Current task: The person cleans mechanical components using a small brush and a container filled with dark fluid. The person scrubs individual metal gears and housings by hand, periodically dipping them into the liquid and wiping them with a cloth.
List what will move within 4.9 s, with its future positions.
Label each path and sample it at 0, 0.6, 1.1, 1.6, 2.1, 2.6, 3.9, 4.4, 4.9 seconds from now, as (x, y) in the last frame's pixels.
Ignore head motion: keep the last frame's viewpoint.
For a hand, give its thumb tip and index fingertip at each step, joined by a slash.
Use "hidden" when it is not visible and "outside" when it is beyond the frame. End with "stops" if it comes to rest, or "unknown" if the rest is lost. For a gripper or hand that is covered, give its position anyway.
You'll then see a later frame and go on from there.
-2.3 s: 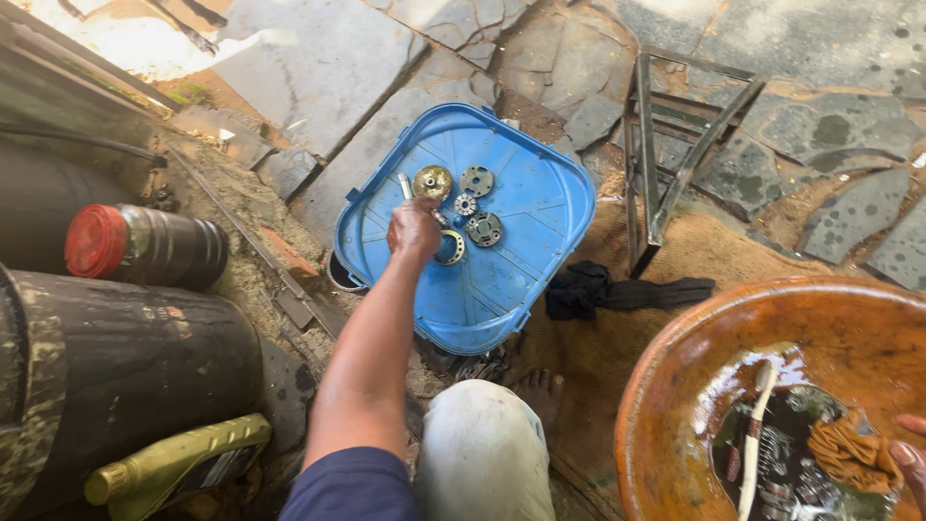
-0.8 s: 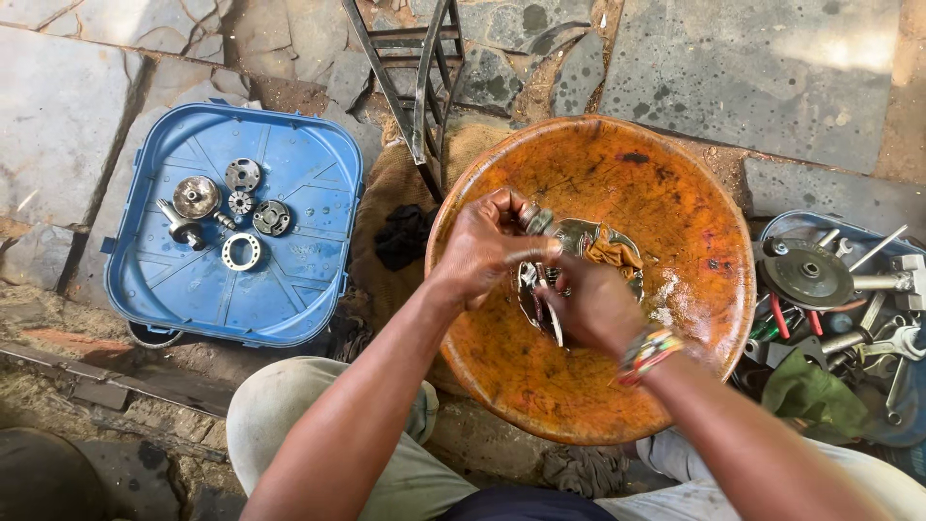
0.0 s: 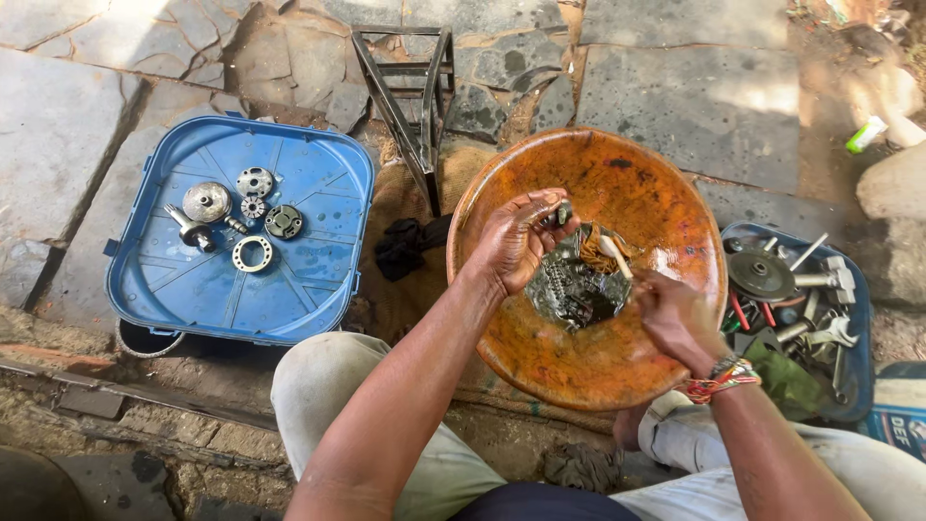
white toothbrush: (619, 260) (613, 262) (571, 232) (570, 237) (571, 248) (573, 244) (552, 258) (572, 246) (571, 251)
small cylindrical metal gear: (558, 214) (538, 211) (535, 201) (552, 217) (537, 211) (536, 199) hidden (543, 233) (542, 222)
left hand: (546, 197)/(554, 196) (529, 183)/(547, 204) (516, 175)/(541, 188) (535, 184)/(558, 201) (528, 183)/(546, 199) (523, 173)/(541, 191) (558, 201)/(552, 201) (552, 185)/(559, 187) (535, 173)/(546, 198)
right hand: (641, 295)/(634, 276) (631, 294)/(620, 260) (598, 262)/(573, 214) (611, 273)/(591, 233) (611, 276)/(582, 233) (608, 276)/(586, 241) (610, 272)/(575, 241) (613, 269)/(583, 235) (616, 273)/(585, 246)

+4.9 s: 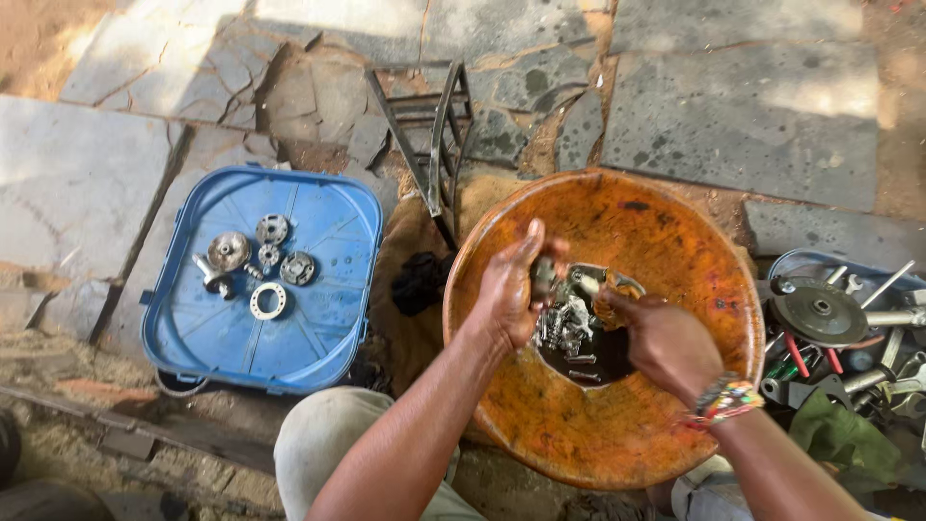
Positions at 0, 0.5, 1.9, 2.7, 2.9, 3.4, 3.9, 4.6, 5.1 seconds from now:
white toothbrush: (593, 288) (556, 287) (573, 288) (556, 306) (602, 273) (605, 256) (597, 278) (560, 284) (561, 296)
left hand: (534, 225)/(549, 250) (495, 228)/(536, 268) (482, 225)/(525, 256) (526, 231)/(543, 236) (523, 239)/(542, 242) (549, 235)/(569, 252) (539, 235)/(554, 251) (509, 230)/(533, 254) (499, 233)/(524, 255)
right hand: (638, 324)/(603, 292) (609, 338)/(567, 291) (610, 319)/(583, 289) (601, 343)/(573, 302) (635, 318)/(609, 281) (631, 295)/(607, 245) (639, 314)/(607, 277) (591, 331)/(560, 284) (600, 338)/(569, 292)

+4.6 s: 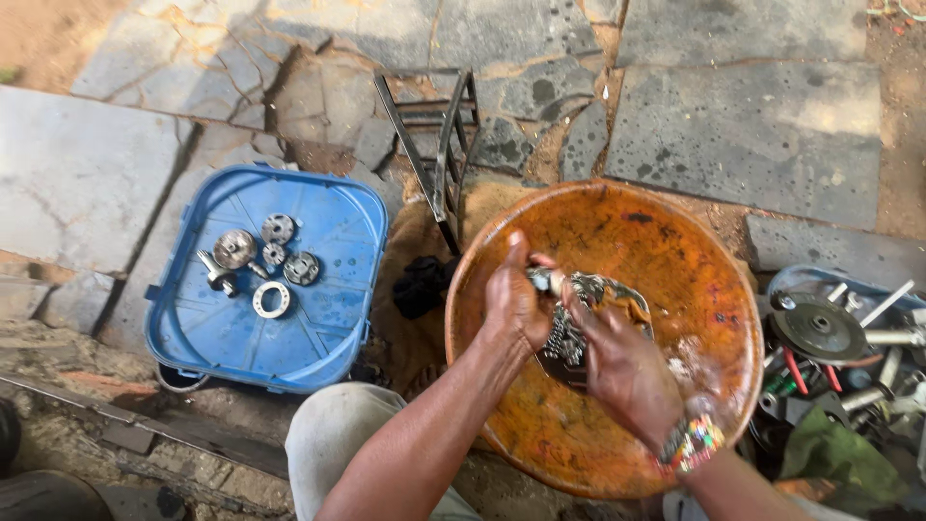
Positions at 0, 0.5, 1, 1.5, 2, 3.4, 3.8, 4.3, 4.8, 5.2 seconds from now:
white toothbrush: (563, 289) (564, 301) (598, 299) (659, 284) (727, 268) (641, 289) (602, 313) (617, 298) (607, 302) (627, 307)
small cylindrical metal gear: (540, 279) (533, 277) (541, 269) (547, 277) hidden hidden hidden hidden hidden (559, 275)
orange-brown cloth: (622, 310) (622, 310) (591, 325) (597, 321) (596, 322) (591, 321) (570, 298) (549, 273) (545, 265) (583, 275)
left hand: (513, 234)/(537, 259) (503, 238)/(528, 260) (534, 232)/(545, 258) (544, 242)/(547, 265) (528, 250)/(524, 261) (568, 332)/(584, 319) (544, 274)/(546, 278) (550, 282)/(549, 290) (560, 274)/(555, 289) (542, 238)/(564, 261)
right hand: (594, 336)/(563, 289) (602, 343)/(572, 297) (600, 322)/(594, 288) (634, 332)/(621, 306) (718, 307)/(739, 276) (639, 317)/(630, 316) (636, 345)/(604, 306) (641, 336)/(621, 296) (634, 336)/(613, 300) (645, 336)/(622, 302)

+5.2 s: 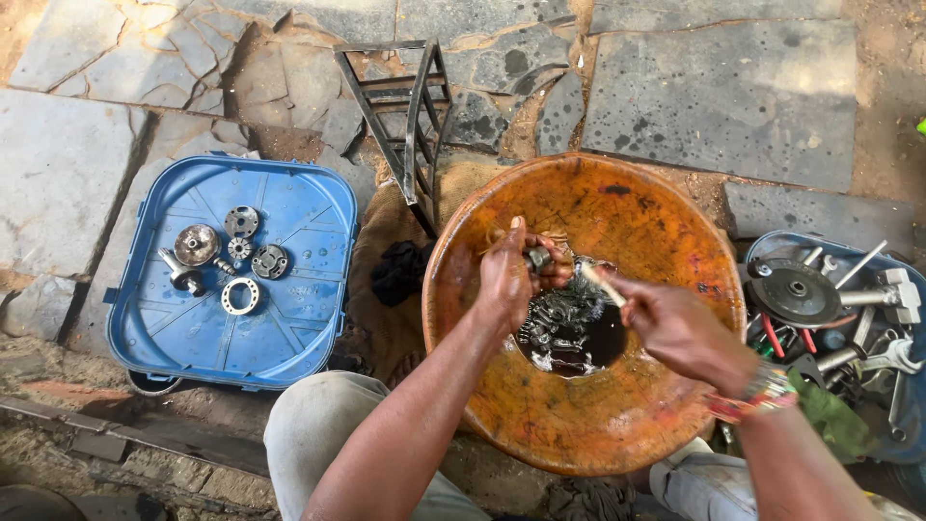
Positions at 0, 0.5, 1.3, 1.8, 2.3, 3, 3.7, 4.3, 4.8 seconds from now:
white toothbrush: (608, 288) (587, 266) (604, 285) (555, 254) (549, 250) (555, 266) (580, 251) (550, 262) (577, 282)
left hand: (519, 221)/(542, 244) (501, 213)/(534, 238) (518, 222)/(527, 231) (535, 233)/(548, 239) (514, 229)/(526, 223) (525, 225)/(545, 224) stops
right hand: (626, 317)/(602, 283) (613, 313)/(586, 267) (626, 322)/(603, 282) (590, 299)/(577, 288) (583, 306)/(561, 258) (592, 314)/(572, 271) (605, 300)/(585, 249) (583, 310)/(561, 277) (600, 322)/(573, 276)

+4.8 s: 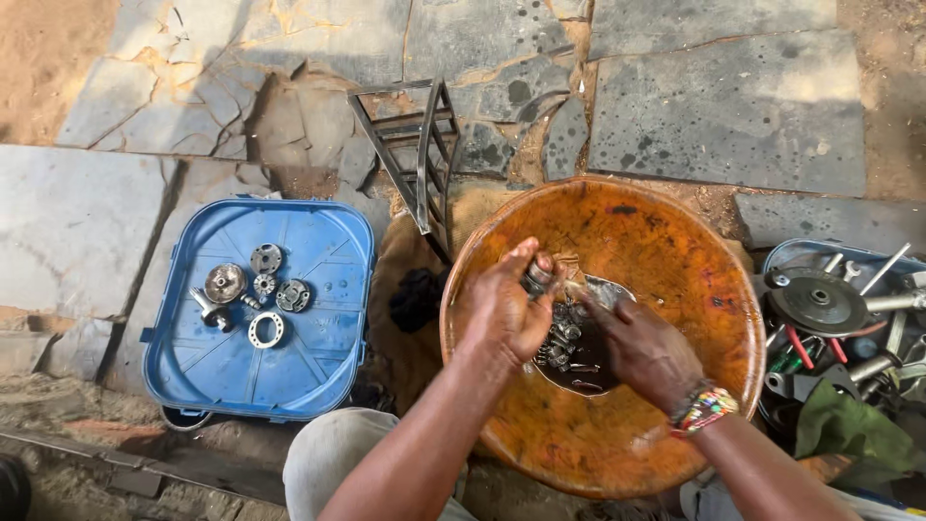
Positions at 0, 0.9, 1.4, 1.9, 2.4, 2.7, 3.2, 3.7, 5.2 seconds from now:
white toothbrush: (586, 297) (582, 270) (574, 304) (573, 289) (604, 322) (552, 279) (584, 297) (587, 299) (609, 349)
small cylindrical metal gear: (537, 276) (540, 276) (530, 280) (536, 284) (537, 280) (541, 291) (532, 290) (544, 292) (574, 294)
left hand: (534, 248)/(542, 245) (531, 256)/(536, 246) (519, 255)/(527, 250) (524, 248)/(532, 247) (527, 249)/(528, 240) (529, 258)/(539, 251) (527, 249)/(534, 249) (534, 247)/(540, 243) (581, 297)/(584, 276)
right hand: (612, 335)/(581, 290) (614, 316)/(589, 276) (610, 347)/(579, 299) (606, 333)/(578, 292) (629, 340)/(611, 312) (593, 320)/(571, 282) (617, 336)/(592, 292) (621, 332)/(594, 301) (596, 337)/(585, 352)

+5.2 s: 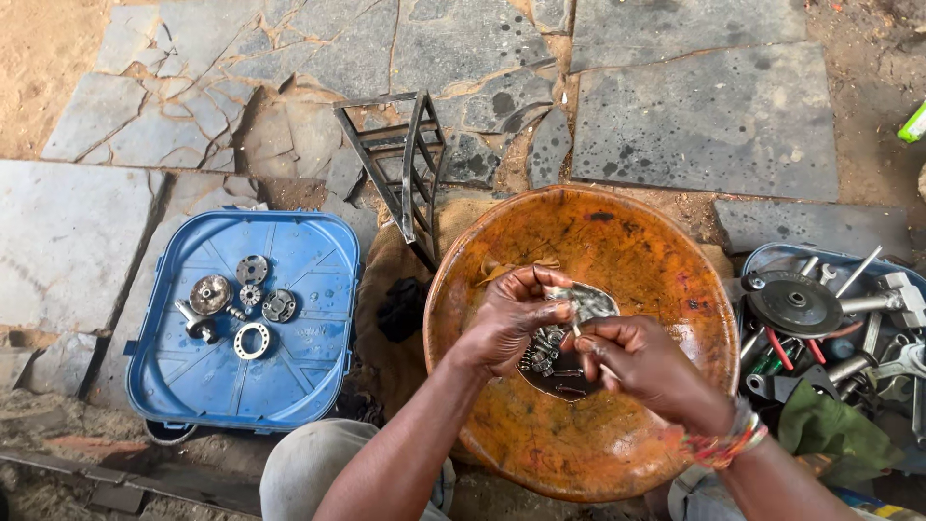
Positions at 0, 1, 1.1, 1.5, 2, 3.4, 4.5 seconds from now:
white toothbrush: (596, 355) (587, 313) (552, 353) (561, 349) (621, 371) (580, 297) (626, 365)
small cylindrical metal gear: (561, 301) (577, 288) (536, 335) (541, 325) (561, 291) (556, 276) (565, 297)
left hand: (567, 303)/(570, 283) (466, 262)/(564, 263) (467, 259)/(567, 260) (472, 255)/(567, 253) (565, 296)/(559, 261) (546, 276)/(548, 266) (569, 312)/(575, 287)
right hand: (583, 343)/(573, 358) (588, 333)/(580, 343) (574, 358)/(563, 360) (569, 360)/(560, 374) (592, 336)/(580, 346) (596, 317)/(588, 319) (589, 329)/(587, 352)

